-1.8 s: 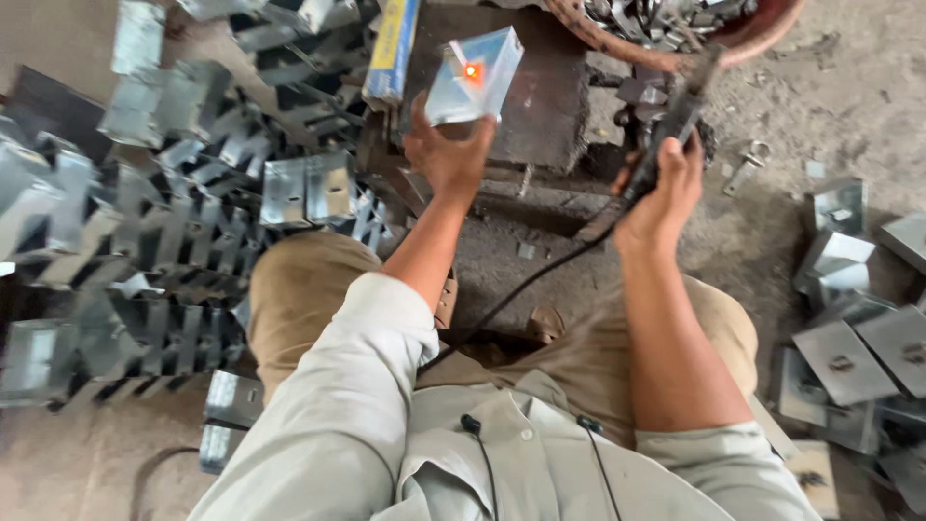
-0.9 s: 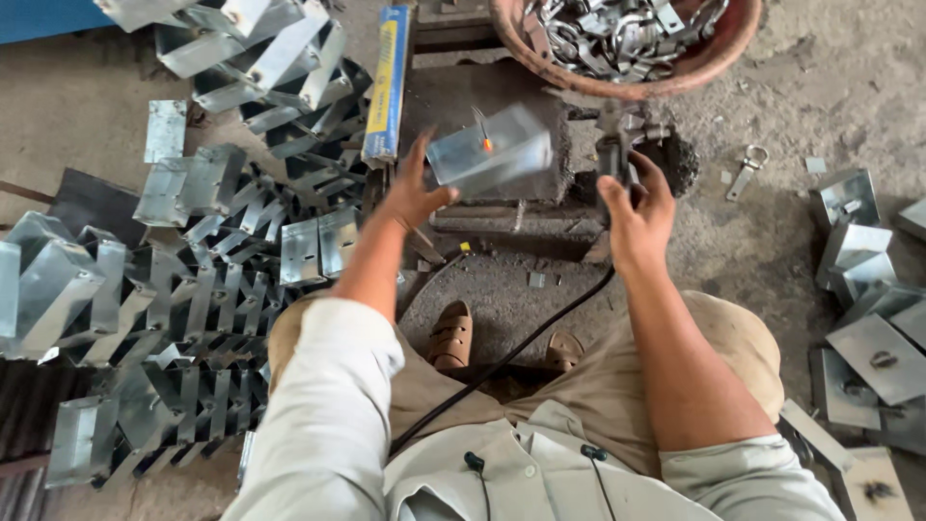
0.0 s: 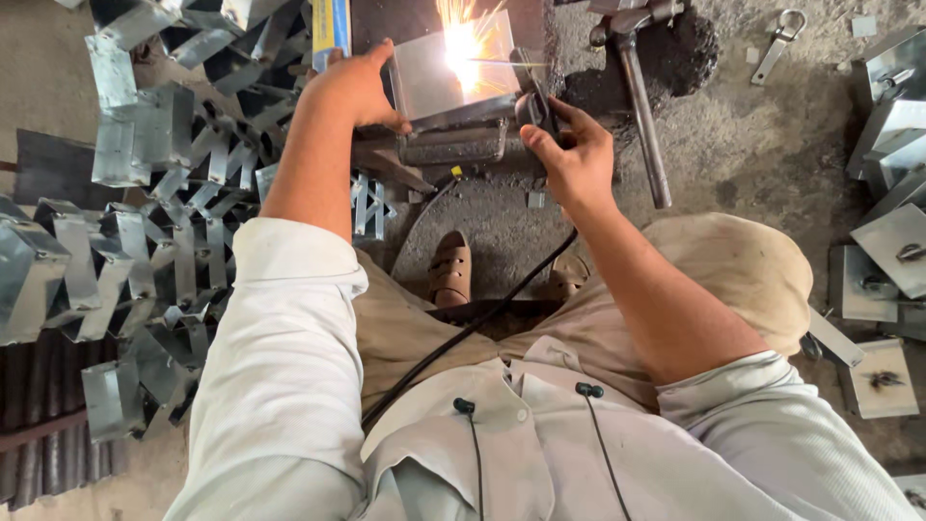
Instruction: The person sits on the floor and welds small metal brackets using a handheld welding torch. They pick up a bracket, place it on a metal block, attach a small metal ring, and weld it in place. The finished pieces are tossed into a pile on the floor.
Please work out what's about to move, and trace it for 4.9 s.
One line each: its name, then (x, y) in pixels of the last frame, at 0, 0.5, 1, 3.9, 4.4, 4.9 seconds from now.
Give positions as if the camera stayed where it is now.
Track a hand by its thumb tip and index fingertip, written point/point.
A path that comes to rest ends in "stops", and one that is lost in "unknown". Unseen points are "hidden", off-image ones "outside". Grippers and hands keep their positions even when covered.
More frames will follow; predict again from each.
metal tray bracket with ring: (454, 69) (451, 72) (451, 74) (425, 83) stops
black welding electrode holder: (535, 109) (532, 111) (531, 115) (430, 139) (429, 134) (781, 42)
right hand: (526, 130)/(545, 98) (527, 134)/(543, 103) (523, 134)/(539, 102) (444, 175)/(432, 138) (443, 170)/(433, 132) (797, 69)/(758, 18)

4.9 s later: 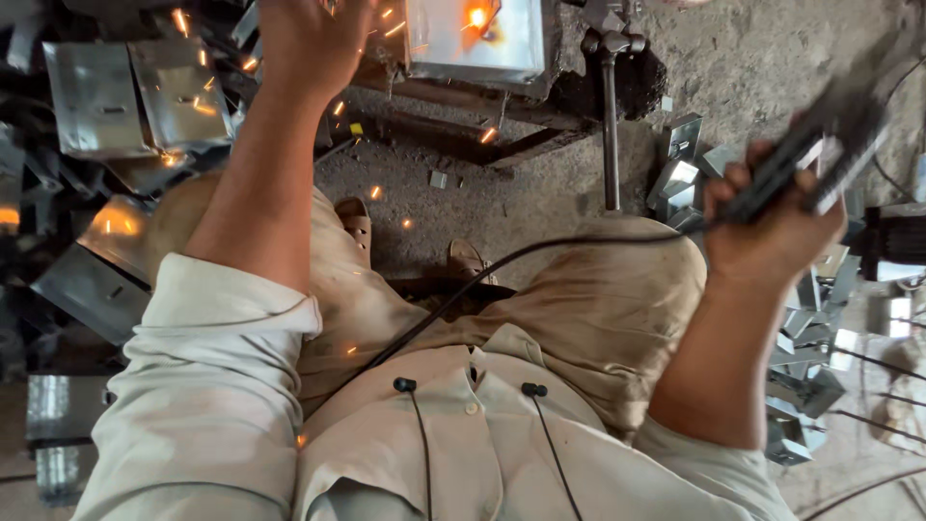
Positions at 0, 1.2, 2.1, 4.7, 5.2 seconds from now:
metal tray bracket with ring: (475, 32) (384, 71) hidden hidden hidden
black welding electrode holder: (810, 145) (602, 285) hidden hidden hidden
left hand: (377, 0)/outside (358, 140)/(402, 39) (347, 108)/(335, 58) outside unknown
right hand: (824, 169)/(791, 120) (617, 280)/(611, 295) (674, 281)/(668, 285) (517, 165)/(518, 165) (509, 171)/(509, 170)

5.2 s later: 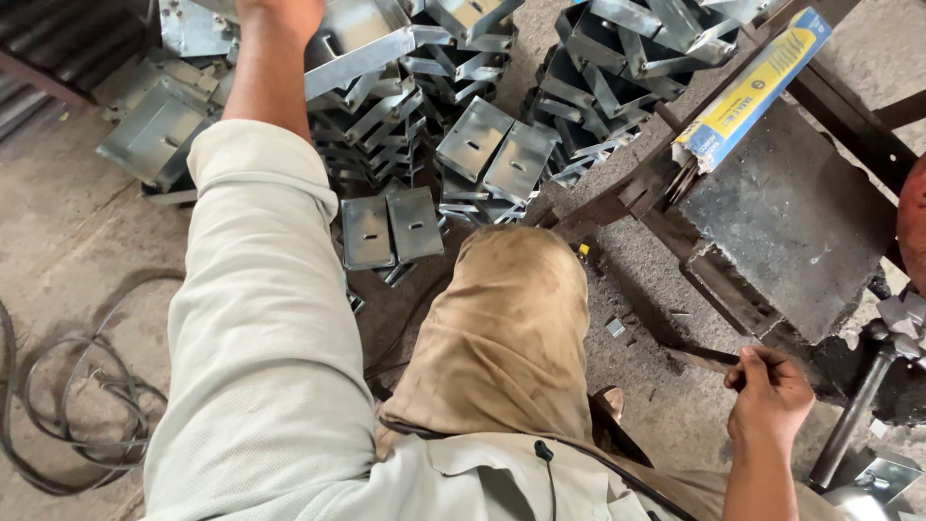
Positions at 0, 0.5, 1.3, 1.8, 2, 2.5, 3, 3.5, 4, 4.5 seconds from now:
slotted metal tray bracket: hidden hidden (844, 319) (781, 293) (791, 306) (816, 306) (816, 306) (816, 306) (766, 304) (767, 309)
metal ring with tab: hidden hidden hidden hidden hidden hidden outside (841, 385) (800, 274) (805, 280)
ball-peen hammer: (861, 391) (861, 391) (861, 391) (861, 391) (861, 391) (861, 391) (861, 391) (861, 391) (855, 386) outside
right hand: (746, 352)/(746, 351) (744, 342)/(744, 345) (819, 395)/(817, 398) (774, 359)/(780, 347) (774, 358)/(765, 350) (796, 375)/(790, 366) (838, 396)/(854, 386) (765, 390)/(785, 390) (798, 412)/(853, 418) outside

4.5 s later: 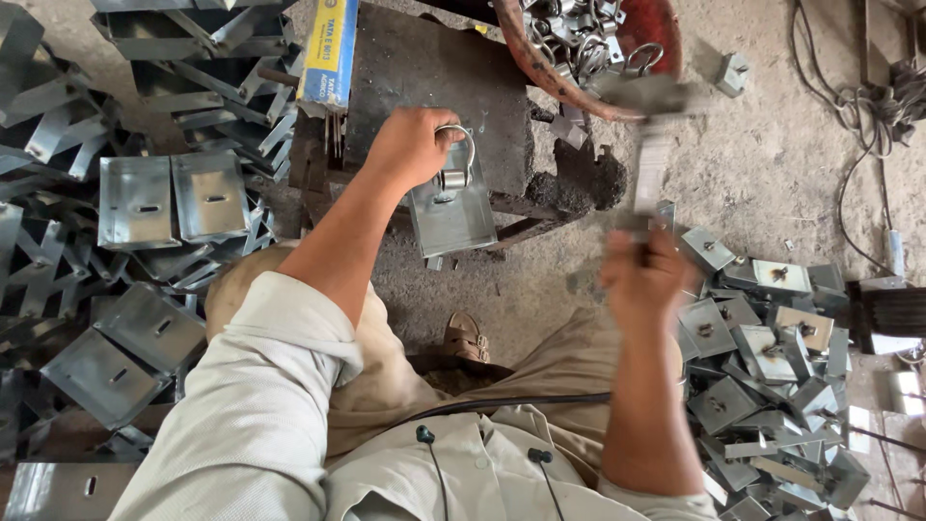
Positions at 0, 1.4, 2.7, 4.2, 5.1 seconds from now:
slotted metal tray bracket: (451, 200) (446, 192) (429, 120) (435, 125) (438, 132)
ball-peen hammer: (650, 159) (579, 193) (574, 204) (574, 204) (509, 143)
left hand: (453, 132)/(457, 129) (444, 139)/(432, 130) (426, 98)/(428, 91) (430, 109)/(435, 103) (434, 112)/(433, 104)
right hand: (625, 232)/(629, 222) (582, 250)/(595, 228) (661, 318)/(681, 312) (576, 235)/(602, 210) (524, 207)/(539, 163)

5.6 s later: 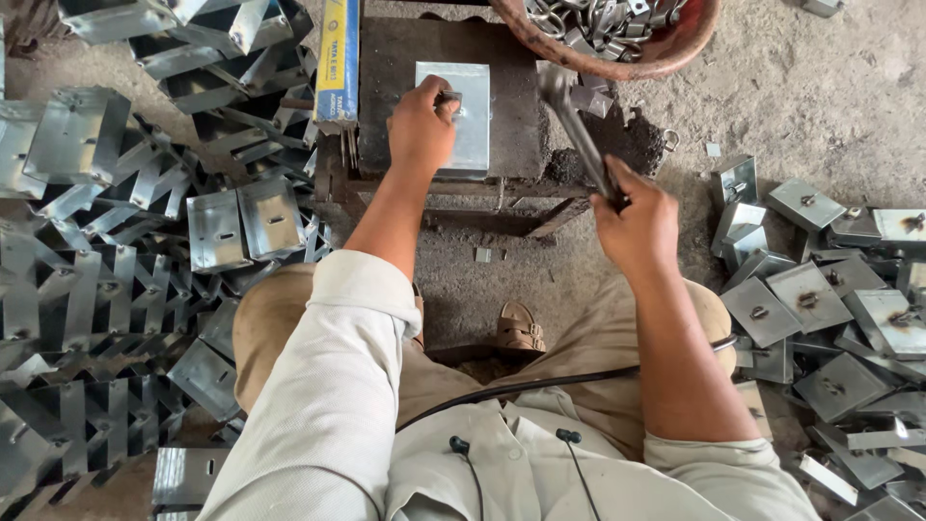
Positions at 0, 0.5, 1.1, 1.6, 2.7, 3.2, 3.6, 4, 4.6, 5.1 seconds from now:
black welding electrode holder: hidden hidden hidden (854, 209) (518, 187) (515, 191) (514, 189) (521, 185) (518, 183) (523, 176)
ball-peen hammer: (576, 130) (606, 158) (634, 177) stops
left hand: (448, 104)/(449, 99) (452, 103)/(444, 98) (435, 89)/(442, 87) (450, 102)/(450, 99) (446, 103)/(440, 100) (447, 104)/(441, 101) (445, 103)/(441, 100) (439, 102)/(437, 96) (425, 96)/(438, 100) (427, 94)/(420, 80)
right hand: (602, 196)/(613, 157) (608, 211)/(621, 184) (738, 313)/(741, 325) (879, 208)/(858, 193) (493, 220)/(534, 183) (493, 219)/(528, 187) (492, 219)/(526, 186) (499, 214)/(534, 182) (500, 207)/(532, 178) (507, 201)/(553, 171)

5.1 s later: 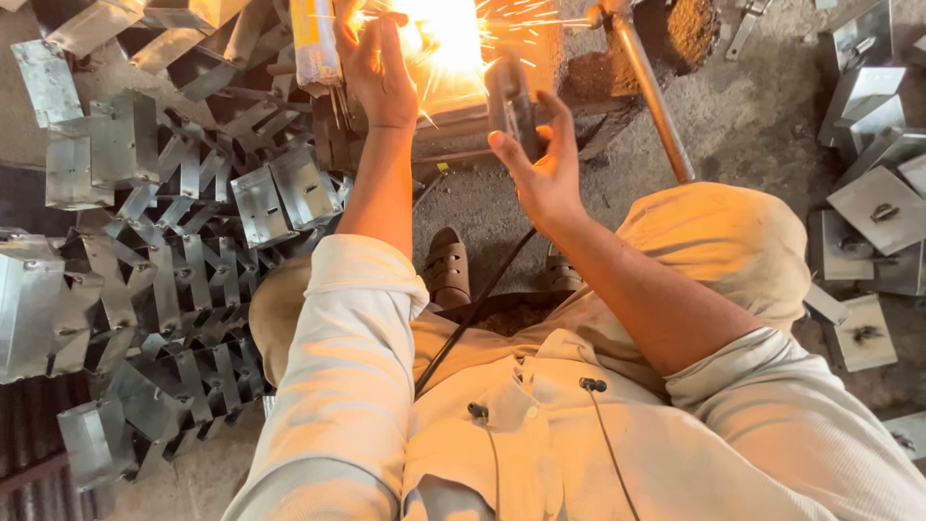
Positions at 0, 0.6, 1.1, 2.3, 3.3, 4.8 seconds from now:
black welding electrode holder: (511, 104) (605, 55) (652, 52) (539, 113) (528, 111) (467, 143)
slotted metal tray bracket: (441, 55) (426, 54) (405, 70) (472, 72) (458, 67) (449, 73)
left hand: (388, 29)/(383, 12) (495, 113)/(385, 81) (360, 152)/(428, 115) (419, 150)/(398, 36) (412, 143)/(389, 28) (529, 270)/(531, 243)
right hand: (495, 138)/(548, 91) (606, 85)/(609, 46) (661, 76)/(654, 30) (527, 152)/(562, 103) (526, 150)/(544, 111) (487, 191)/(473, 161)

